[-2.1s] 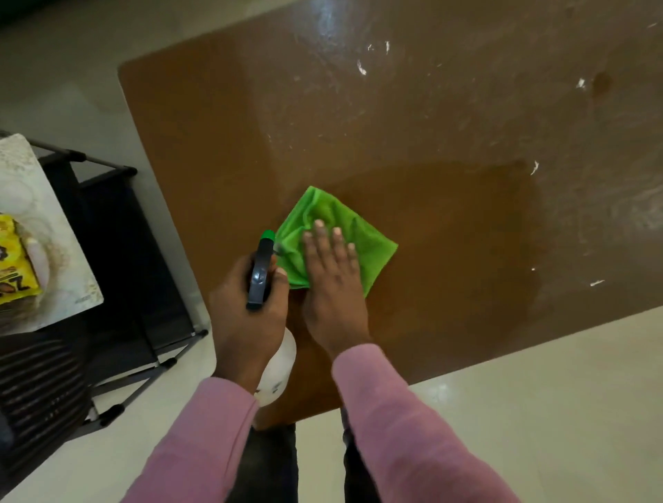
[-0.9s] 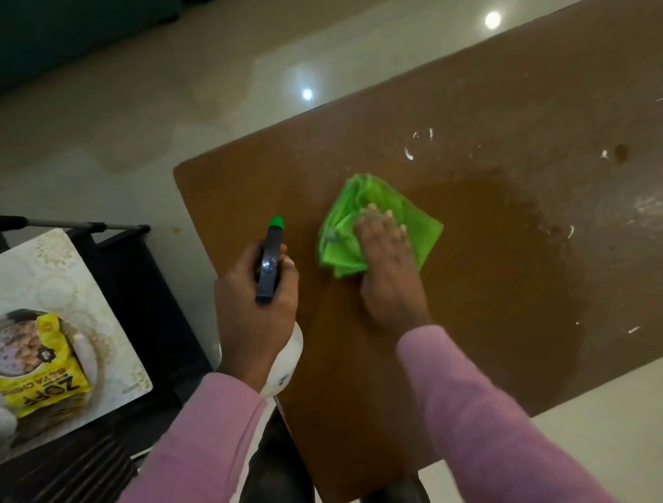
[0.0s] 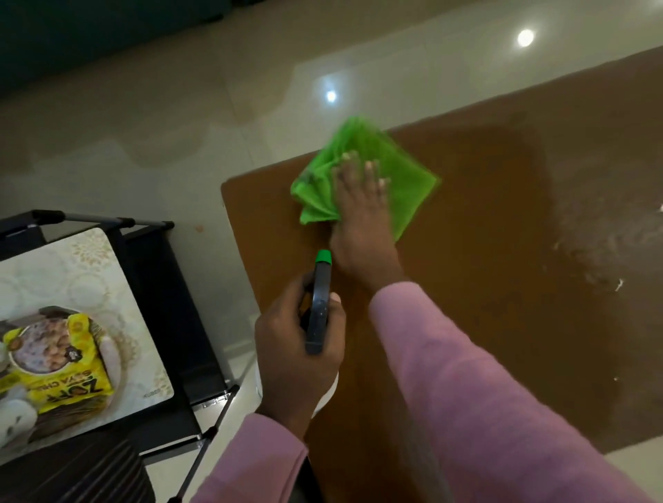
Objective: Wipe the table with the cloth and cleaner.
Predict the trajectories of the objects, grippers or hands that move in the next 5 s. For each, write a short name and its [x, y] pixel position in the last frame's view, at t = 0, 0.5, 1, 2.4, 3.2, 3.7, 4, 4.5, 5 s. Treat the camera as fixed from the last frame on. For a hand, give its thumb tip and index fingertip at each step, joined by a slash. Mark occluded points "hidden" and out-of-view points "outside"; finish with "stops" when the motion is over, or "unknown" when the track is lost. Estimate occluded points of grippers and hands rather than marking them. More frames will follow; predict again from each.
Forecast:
green cloth: [363, 180] [362, 162] [524, 225] [584, 431] [574, 448] [572, 445] outside outside [647, 379]
white spray bottle with green nozzle: [311, 347] [318, 348] [465, 359] [552, 413] [617, 441] [616, 404] [592, 373] [626, 354] [616, 343]
left hand: [339, 295]/[333, 283] [346, 295]/[341, 280] [495, 315]/[496, 312] [583, 367]/[577, 368] outside/[660, 429] outside/[656, 408] [644, 355]/[633, 358] outside/[662, 338] [647, 310]/[640, 323]
right hand: [342, 219]/[342, 160] [348, 203]/[341, 145] [519, 281]/[502, 228] [588, 474]/[572, 423] [549, 472]/[568, 427] [548, 466]/[571, 424] outside outside [631, 410]/[655, 361]

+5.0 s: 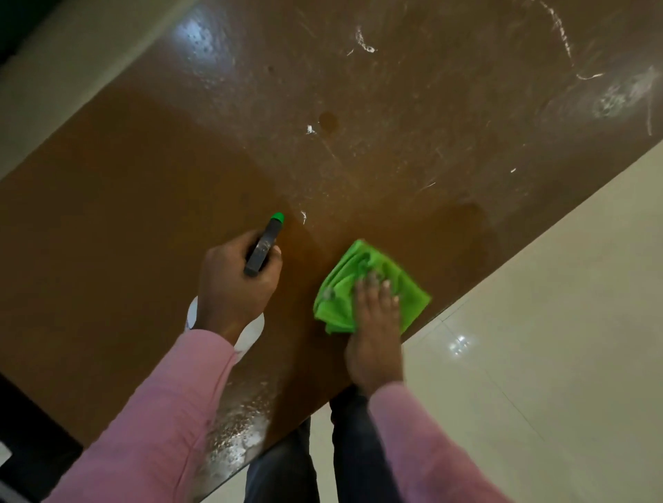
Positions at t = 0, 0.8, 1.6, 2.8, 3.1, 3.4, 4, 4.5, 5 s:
green cloth: [369, 291] [417, 186] [305, 168] [260, 116] [266, 65] [184, 96] [141, 117] [317, 55] outside
white spray bottle with green nozzle: [243, 288] [194, 247] [165, 239] [131, 220] [117, 220] [110, 218] [108, 231] [250, 189] [291, 164]
left hand: [277, 244]/[277, 257] [237, 205]/[237, 208] [198, 193]/[201, 198] [155, 167]/[162, 181] [135, 170]/[141, 190] [131, 169]/[130, 174] [116, 174]/[127, 179] [263, 133]/[265, 140] [301, 109]/[308, 129]
right hand: [366, 325]/[366, 274] [402, 224]/[416, 171] [292, 220]/[293, 159] [254, 167]/[243, 107] [277, 114]/[253, 59] [190, 146]/[157, 92] [162, 159]/[112, 118] [343, 113]/[309, 69] [338, 31]/outside

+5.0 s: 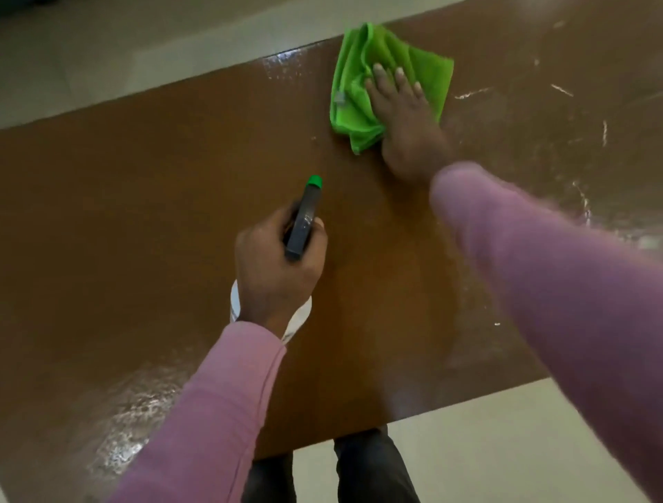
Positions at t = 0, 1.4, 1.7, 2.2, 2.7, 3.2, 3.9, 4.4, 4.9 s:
green cloth: [387, 85] [418, 282] [469, 357] [404, 388] [461, 372] [476, 363] [477, 337] [483, 289] [581, 218]
white spray bottle with green nozzle: [287, 262] [330, 303] [338, 313] [395, 344] [444, 350] [459, 335] [456, 311] [412, 269] [415, 259]
left hand: [319, 215]/[317, 237] [369, 260]/[357, 275] [379, 269]/[383, 280] [455, 339]/[441, 342] [507, 351]/[491, 346] [507, 319]/[499, 325] [497, 283]/[483, 295] [450, 242]/[444, 256] [473, 240]/[464, 245]
right hand: [390, 134]/[374, 78] [410, 324]/[404, 272] [468, 392]/[461, 342] [377, 410]/[402, 369] [427, 392]/[463, 355] [442, 388]/[478, 347] [462, 364]/[478, 315] [456, 325]/[480, 271] [542, 250]/[580, 203]

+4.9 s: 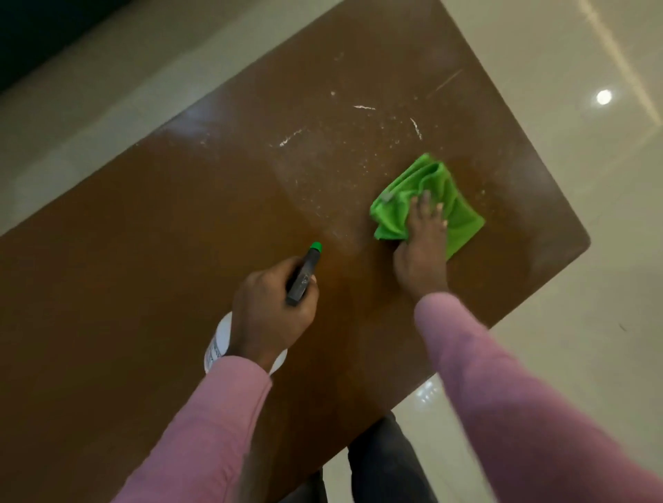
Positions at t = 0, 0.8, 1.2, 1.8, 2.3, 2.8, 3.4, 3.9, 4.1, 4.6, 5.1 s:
green cloth: [426, 207] [332, 287] [367, 220] [337, 152] [252, 174] [167, 173] [373, 174] [432, 201] [443, 213] [471, 231] [376, 60]
white spray bottle with green nozzle: [269, 314] [265, 293] [251, 249] [180, 257] [163, 262] [161, 270] [280, 223] [324, 217] [348, 218] [375, 213] [384, 221]
left hand: [315, 277]/[314, 282] [317, 259]/[313, 263] [295, 207]/[286, 213] [204, 206]/[207, 223] [183, 210]/[185, 223] [173, 218]/[178, 211] [300, 172]/[304, 178] [345, 167]/[349, 175] [376, 171]/[374, 179] [393, 168]/[399, 179] [404, 174]/[404, 180]
right hand: [408, 245]/[420, 195] [312, 328]/[301, 275] [366, 260]/[357, 207] [345, 196]/[325, 145] [279, 200]/[232, 164] [188, 201]/[145, 175] [396, 202]/[355, 164] [454, 239]/[418, 203] [458, 242]/[421, 211] [492, 262]/[456, 232] [388, 89]/[359, 50]

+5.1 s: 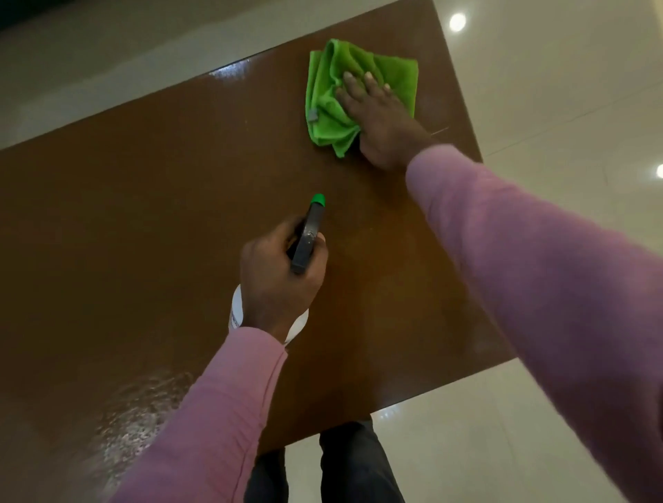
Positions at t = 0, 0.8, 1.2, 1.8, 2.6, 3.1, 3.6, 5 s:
green cloth: [358, 93] [404, 208] [441, 373] [464, 336] [495, 248] [489, 203] [476, 146] [327, 74]
white spray bottle with green nozzle: [286, 276] [300, 296] [299, 307] [299, 318] [286, 318] [278, 312] [280, 237] [259, 217]
left hand: [323, 232]/[322, 238] [339, 255]/[332, 270] [342, 267]/[338, 277] [345, 284]/[343, 285] [331, 288]/[334, 278] [318, 276]/[323, 270] [313, 193]/[314, 203] [282, 169]/[286, 181]
right hand: [365, 128]/[343, 78] [405, 241]/[390, 193] [443, 404]/[433, 360] [452, 366]/[464, 323] [470, 269]/[502, 232] [474, 227]/[503, 190] [460, 179]/[485, 134] [341, 110]/[312, 59]

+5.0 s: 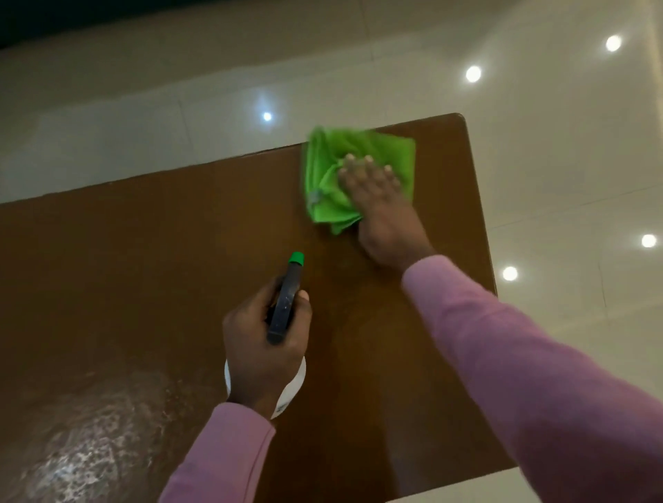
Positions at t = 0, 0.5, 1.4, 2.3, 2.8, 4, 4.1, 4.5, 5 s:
green cloth: [357, 176] [320, 177] [443, 206] [367, 414] [315, 444] [274, 403] [367, 336] [261, 333] [204, 308]
white spray bottle with green nozzle: [275, 338] [273, 341] [277, 348] outside outside outside outside [64, 501] outside
left hand: [305, 291]/[306, 298] [301, 289]/[303, 290] [307, 298]/[307, 307] [167, 500]/[178, 480] outside [72, 482]/[83, 461] [84, 472]/[83, 468] [96, 449]/[96, 440] [49, 463]/[58, 443]
right hand: [365, 211]/[345, 161] [335, 210]/[308, 161] [449, 255]/[433, 205] [351, 442]/[375, 410] [298, 482]/[303, 430] [284, 435]/[262, 391] [365, 379]/[363, 330] [274, 370]/[254, 319] [217, 347]/[194, 296]

